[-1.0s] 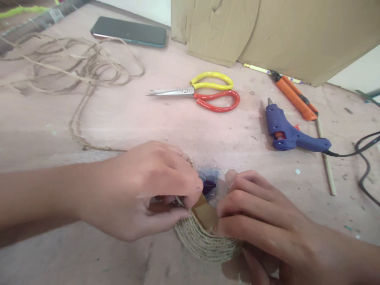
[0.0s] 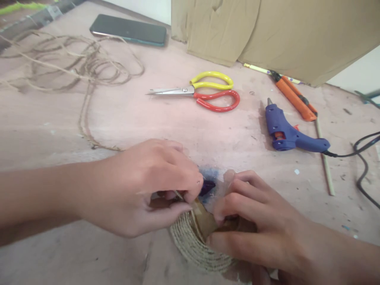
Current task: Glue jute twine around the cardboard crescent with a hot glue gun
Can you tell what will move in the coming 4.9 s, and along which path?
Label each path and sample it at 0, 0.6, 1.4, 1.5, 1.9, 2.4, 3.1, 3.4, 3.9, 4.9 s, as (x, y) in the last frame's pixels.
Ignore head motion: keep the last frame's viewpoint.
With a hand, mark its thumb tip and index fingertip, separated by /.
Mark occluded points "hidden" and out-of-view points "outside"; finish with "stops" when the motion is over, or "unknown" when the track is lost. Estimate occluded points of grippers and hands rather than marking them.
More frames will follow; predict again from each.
twine-covered cardboard crescent: (199, 237) (209, 217) (208, 218) (207, 218) (207, 220) (203, 226) (202, 223) (202, 224) (201, 224) (199, 224)
left hand: (191, 200)/(187, 215) (191, 194)/(184, 210) (193, 193)/(185, 208) (193, 194)/(184, 208) (194, 191)/(183, 203) (192, 189)/(186, 202) (189, 186)/(181, 202) (188, 186)/(178, 203) (187, 188)/(177, 203) (185, 185)/(179, 197)
right hand: (223, 256)/(212, 250) (240, 232)/(223, 229) (232, 232)/(224, 224) (232, 232)/(222, 223) (236, 224)/(218, 223) (235, 230)/(216, 235) (222, 237)/(215, 234) (223, 242)/(216, 233) (222, 242)/(214, 233) (221, 239)/(207, 226)

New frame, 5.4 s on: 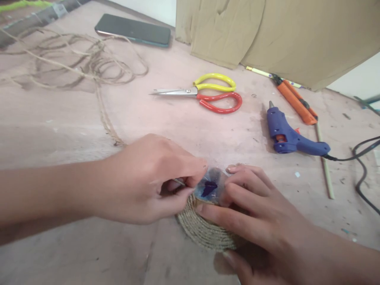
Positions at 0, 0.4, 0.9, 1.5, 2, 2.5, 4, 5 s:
twine-covered cardboard crescent: (202, 225) (205, 225) (205, 224) (206, 225) (208, 224) (216, 220) (217, 220) (216, 226)
left hand: (187, 185)/(182, 197) (188, 185)/(180, 198) (189, 185)/(180, 197) (189, 181)/(180, 197) (191, 183)/(190, 200) (203, 214)/(185, 226) (206, 224)/(199, 225) (205, 242)/(180, 236)
right hand: (221, 240)/(200, 219) (223, 241)/(197, 213) (223, 241)/(198, 210) (223, 243)/(196, 208) (223, 243)/(200, 209) (225, 236)/(215, 229) (219, 238)/(219, 223) (220, 244)/(227, 225)

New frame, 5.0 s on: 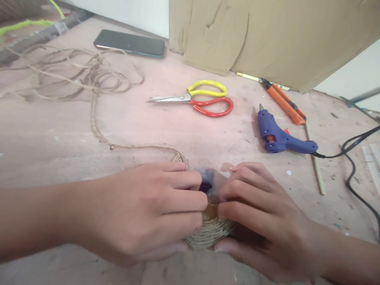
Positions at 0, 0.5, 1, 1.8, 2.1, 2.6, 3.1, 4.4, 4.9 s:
twine-covered cardboard crescent: (211, 225) (213, 222) (210, 220) (212, 227) (210, 224) (203, 219) (203, 221) (221, 166) (202, 136)
loose jute twine strand: (94, 85) (93, 85) (94, 85) (90, 86) (91, 86) (89, 84) (90, 84) (55, 70) (10, 61)
left hand: (200, 240)/(177, 237) (193, 227)/(187, 228) (192, 225)/(184, 231) (210, 241)/(191, 233) (211, 242)/(185, 226) (196, 228)/(188, 206) (204, 238)/(182, 213) (205, 176)/(179, 189) unknown
right hand: (215, 242)/(222, 224) (233, 221)/(226, 213) (220, 245)/(216, 225) (217, 240)/(213, 227) (228, 232)/(220, 228) (227, 235)/(220, 227) (216, 245)/(217, 229) (282, 139)/(264, 141) (234, 99)/(235, 89)

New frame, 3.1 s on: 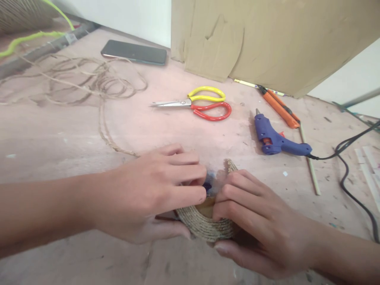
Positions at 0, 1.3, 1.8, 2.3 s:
twine-covered cardboard crescent: (203, 219) (220, 166) (202, 138) (176, 96)
loose jute twine strand: (102, 91) (75, 80) (40, 74) outside
red and yellow scissors: (195, 104) (195, 104) (195, 104) (211, 114)
left hand: (204, 234)/(184, 211) (205, 175)/(181, 188) unknown
right hand: (216, 242)/(217, 227) (277, 141)/(260, 143) (232, 104)/(233, 95) (204, 113)/(207, 104)

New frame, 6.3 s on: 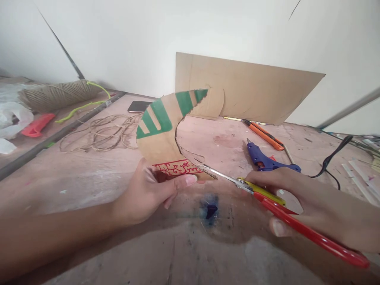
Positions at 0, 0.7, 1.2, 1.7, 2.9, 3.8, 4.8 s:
twine-covered cardboard crescent: (161, 141) (167, 201) (158, 208) (165, 152) (168, 152) (174, 164) (192, 273)
loose jute twine strand: (116, 135) (123, 133) (122, 133) (117, 134) (120, 133) (121, 133) (124, 134)
red and yellow scissors: hidden (244, 194) (246, 201) (247, 202) (239, 198) (239, 200) (210, 142)
left hand: (202, 179)/(170, 201) (199, 206)/(199, 191) (202, 205)/(201, 198) (205, 197)/(201, 188) (203, 195)/(189, 194) (209, 199)/(197, 201) (212, 246)/(235, 235)

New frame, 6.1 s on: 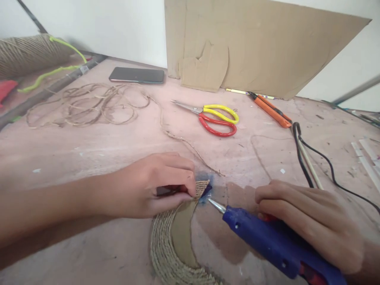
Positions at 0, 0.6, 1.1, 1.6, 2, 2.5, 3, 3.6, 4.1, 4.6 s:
twine-covered cardboard crescent: (173, 236) (172, 237) (172, 237) (172, 237) (172, 236) (172, 236) (173, 243) (173, 242) (173, 244) (172, 241)
blue hot glue gun: (270, 240) (248, 238) (247, 238) (247, 238) (249, 239) (256, 238) (278, 194) (281, 180) (290, 164) (286, 164)
left hand: (193, 191)/(190, 204) (191, 190)/(188, 204) (192, 191)/(189, 203) (192, 192)/(187, 203) (191, 192)/(188, 204) (192, 191)/(190, 203) (200, 190)/(195, 199) (197, 190)/(196, 200) (197, 190)/(196, 201) (182, 191)/(196, 200)
right hand: (268, 212)/(249, 213) (254, 217)/(242, 221) (251, 212)/(247, 222) (251, 206)/(252, 227) (252, 209)/(253, 225) (256, 203)/(259, 222) (257, 187)/(263, 185) (257, 174)/(263, 174) (264, 160)/(267, 165) (264, 162)/(269, 167)

